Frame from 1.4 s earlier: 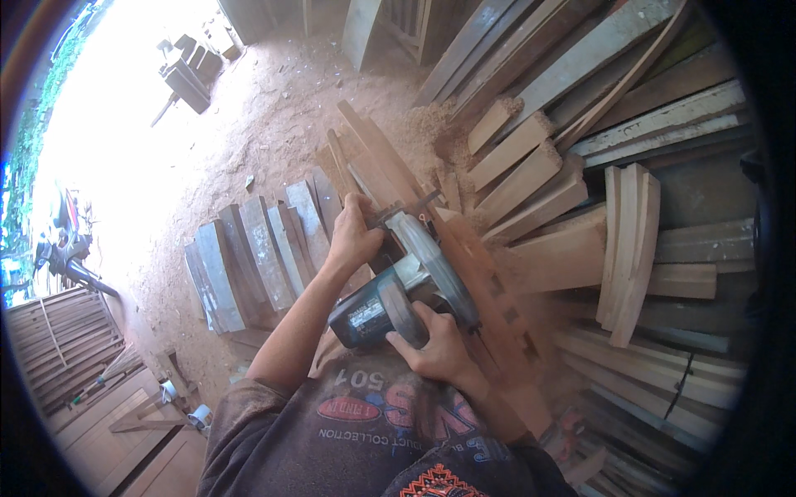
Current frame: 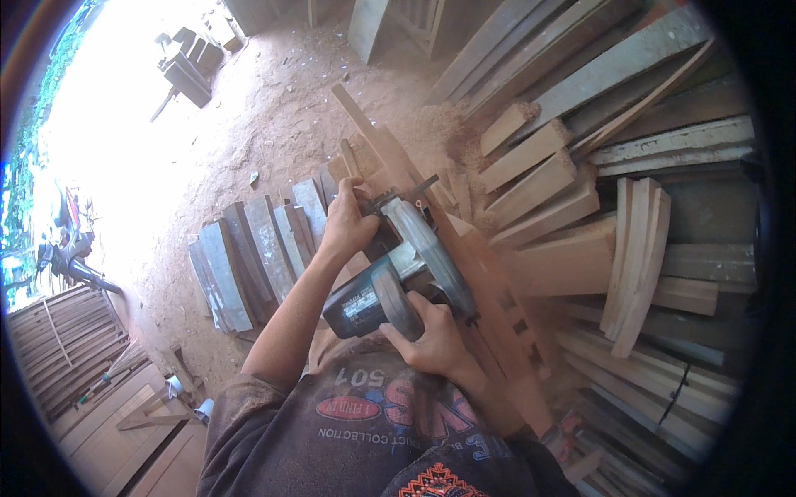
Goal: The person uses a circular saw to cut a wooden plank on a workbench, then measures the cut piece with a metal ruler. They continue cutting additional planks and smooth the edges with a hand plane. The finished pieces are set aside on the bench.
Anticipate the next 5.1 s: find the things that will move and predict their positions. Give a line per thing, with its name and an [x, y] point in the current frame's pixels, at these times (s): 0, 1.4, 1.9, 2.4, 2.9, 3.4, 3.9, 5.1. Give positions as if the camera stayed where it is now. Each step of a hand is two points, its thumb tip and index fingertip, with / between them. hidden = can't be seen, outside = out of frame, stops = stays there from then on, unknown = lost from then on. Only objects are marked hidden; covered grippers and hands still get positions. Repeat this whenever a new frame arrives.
teal circular saw: [398, 273] [375, 239] [366, 228] [357, 208] [351, 206] [462, 300] [564, 408] [566, 417]
thick wooden plank with a grey face: [379, 184] [379, 184] [379, 184] [379, 184] [379, 184] [392, 200] [404, 215] [434, 226]
left hand: [370, 216]/[358, 183] [351, 188]/[358, 168] [345, 179]/[351, 162] [335, 164]/[343, 150] [317, 142]/[311, 101] [432, 212]/[429, 161] [422, 286]/[449, 254] [457, 344]/[420, 308]
right hand: [385, 327]/[398, 309] [359, 287]/[372, 268] [347, 276]/[362, 254] [331, 253]/[346, 229] [344, 280]/[350, 253] [454, 372]/[468, 348] [550, 430]/[560, 418] [562, 436]/[570, 425]

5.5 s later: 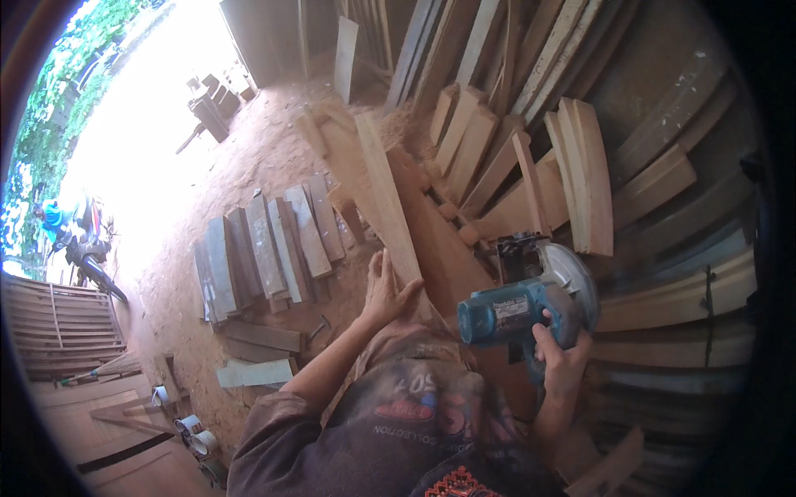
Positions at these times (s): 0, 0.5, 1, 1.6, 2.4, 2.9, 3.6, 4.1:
teal circular saw: [532, 298] [537, 300] [536, 303] [492, 288] [441, 256] [442, 278] [435, 273] [429, 267]
thick wooden plank with a grey face: [389, 205] [390, 202] [384, 183] [389, 161] [368, 182] stops
left hand: [421, 284]/[385, 247] [421, 304]/[442, 288] [418, 265]/[440, 238] [407, 205]/[429, 168] [507, 284]/[520, 269] [455, 223]/[431, 207] [444, 215]/[410, 216] [438, 209]/[406, 215]
right hand: [539, 326]/[547, 315] [538, 326]/[546, 317] [535, 329]/[545, 318] [485, 323]/[493, 309] [435, 322]/[443, 299] [436, 320]/[443, 302] [431, 312]/[434, 295] [422, 304]/[430, 288]

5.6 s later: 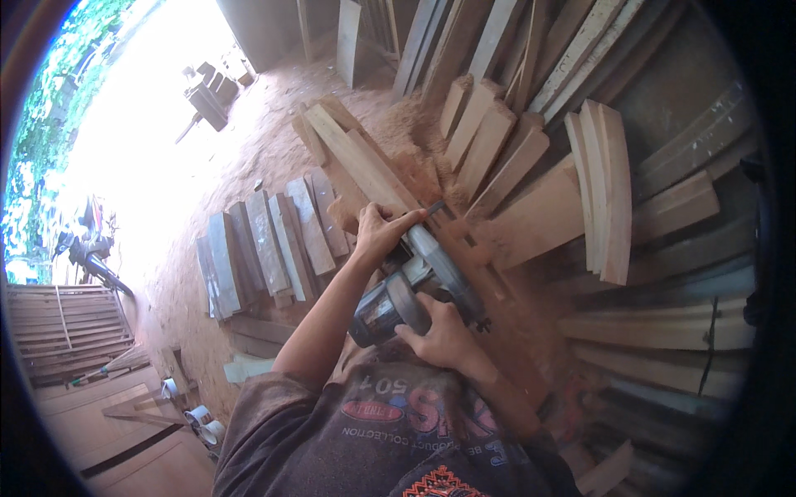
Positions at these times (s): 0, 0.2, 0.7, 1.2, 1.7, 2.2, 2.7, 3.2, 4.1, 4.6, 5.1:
teal circular saw: [414, 283] [413, 279] [403, 265] [390, 251] [377, 234] [367, 219] [356, 202] [347, 188] [330, 166] [321, 157] [312, 148]
left hand: [422, 214]/[389, 221] [421, 212]/[388, 217] [412, 199]/[380, 208] [401, 187]/[369, 197] [390, 173]/[359, 184] [380, 162]/[350, 172] [370, 146]/[342, 160] [354, 141]/[335, 151] [326, 147]/[326, 128] [311, 138]/[319, 126] [306, 128]/[312, 116]
right hand: [400, 327]/[407, 307] [399, 323]/[405, 301] [388, 310]/[395, 289] [375, 295]/[383, 277] [361, 275]/[373, 261] [349, 255]/[361, 242] [341, 236]/[352, 224] [327, 216]/[339, 206] [305, 185]/[318, 172] [287, 172]/[302, 160] [279, 162]/[293, 150]

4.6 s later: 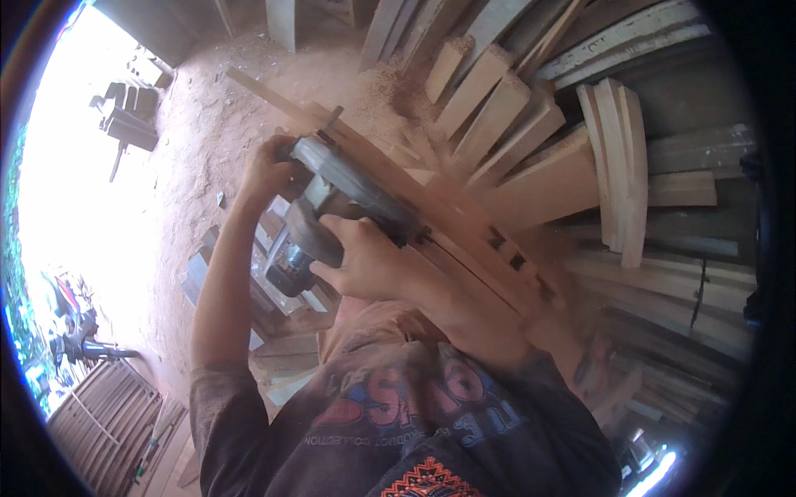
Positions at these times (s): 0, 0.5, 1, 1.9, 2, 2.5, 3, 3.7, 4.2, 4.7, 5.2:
teal circular saw: [330, 205] [312, 195] [301, 191] [424, 392] [436, 393] [438, 398] [417, 403] [382, 381] [382, 375] [387, 380] [387, 380]
thin sawn wooden board: hidden hidden hidden [445, 251] [445, 251] [445, 251] hidden hidden hidden hidden [439, 206]
left hand: [295, 170]/[297, 145] [283, 157]/[283, 135] [253, 141]/[247, 101] [383, 374]/[362, 367] [400, 380]/[377, 378] [453, 402]/[446, 405] [461, 403]/[445, 407] [457, 410]/[448, 413] [454, 409]/[446, 412] [453, 403]/[439, 407] [444, 384]/[432, 380]
right hand: [315, 265]/[320, 235] [295, 252]/[300, 222] [304, 263]/[304, 231] [449, 415]/[435, 407] [453, 413]/[439, 406] [450, 398]/[444, 386] [430, 399]/[425, 390] [399, 378]/[388, 374] [403, 371]/[393, 366] [424, 371]/[418, 364] [500, 261]/[505, 241]

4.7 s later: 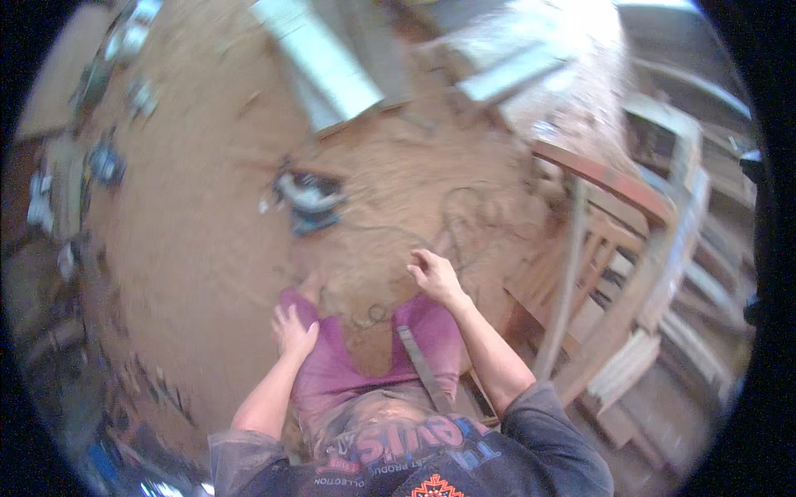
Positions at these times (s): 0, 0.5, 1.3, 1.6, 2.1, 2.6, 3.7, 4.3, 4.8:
thin sawn wooden board: hidden [680, 253] [614, 362] [614, 378] [614, 378] [614, 378] [599, 399] [587, 362] [590, 367]
metal try square ruler: hidden hidden hidden outside outside outside [585, 484] [610, 415] [610, 409]
left hand: [316, 327]/[291, 306] [425, 309]/[407, 286] [461, 263]/[451, 247] [493, 295]/[485, 276] [514, 359]/[509, 340] [563, 372]/[559, 341] [587, 410]/[569, 393] [590, 323]/[569, 327] [590, 313]/[570, 316]
right hand: [411, 266]/[416, 253] [645, 306]/[642, 304] [535, 409]/[539, 409] [525, 454]/[527, 453] [390, 478]/[387, 484] [339, 483]/[330, 484] [524, 469]/[542, 459] [568, 398]/[584, 392] [565, 399]/[584, 393]

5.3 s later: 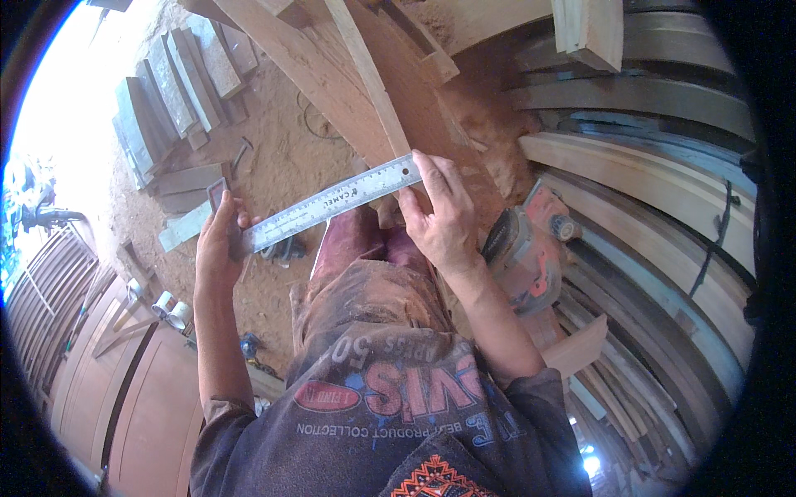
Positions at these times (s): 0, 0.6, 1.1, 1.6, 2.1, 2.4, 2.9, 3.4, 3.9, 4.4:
thin sawn wooden board: [387, 114] [386, 114] [385, 111] [481, 139] [539, 358] [535, 341] [538, 337] [535, 346] [535, 346] [538, 338]
metal try square ruler: [320, 207] [327, 206] [329, 206] [240, 117] [466, 233] [483, 340] [489, 404] [468, 412] [485, 424] [522, 407]
left hand: [223, 196]/[238, 202] [222, 193]/[236, 204] [219, 193]/[233, 203] [148, 138]/[142, 110] [320, 116]/[346, 138] [432, 295]/[419, 300] [480, 363]/[471, 363] [479, 358]/[468, 349] [495, 332]/[502, 309] [496, 325]/[523, 302]
right hand: [406, 189]/[418, 149] [406, 189]/[417, 149] [403, 187]/[418, 149] [494, 253]/[509, 235] [514, 369]/[523, 367] [503, 340]/[522, 347] [511, 339]/[524, 346] [427, 365]/[452, 354] [467, 390]/[457, 395] [506, 385]/[511, 390]

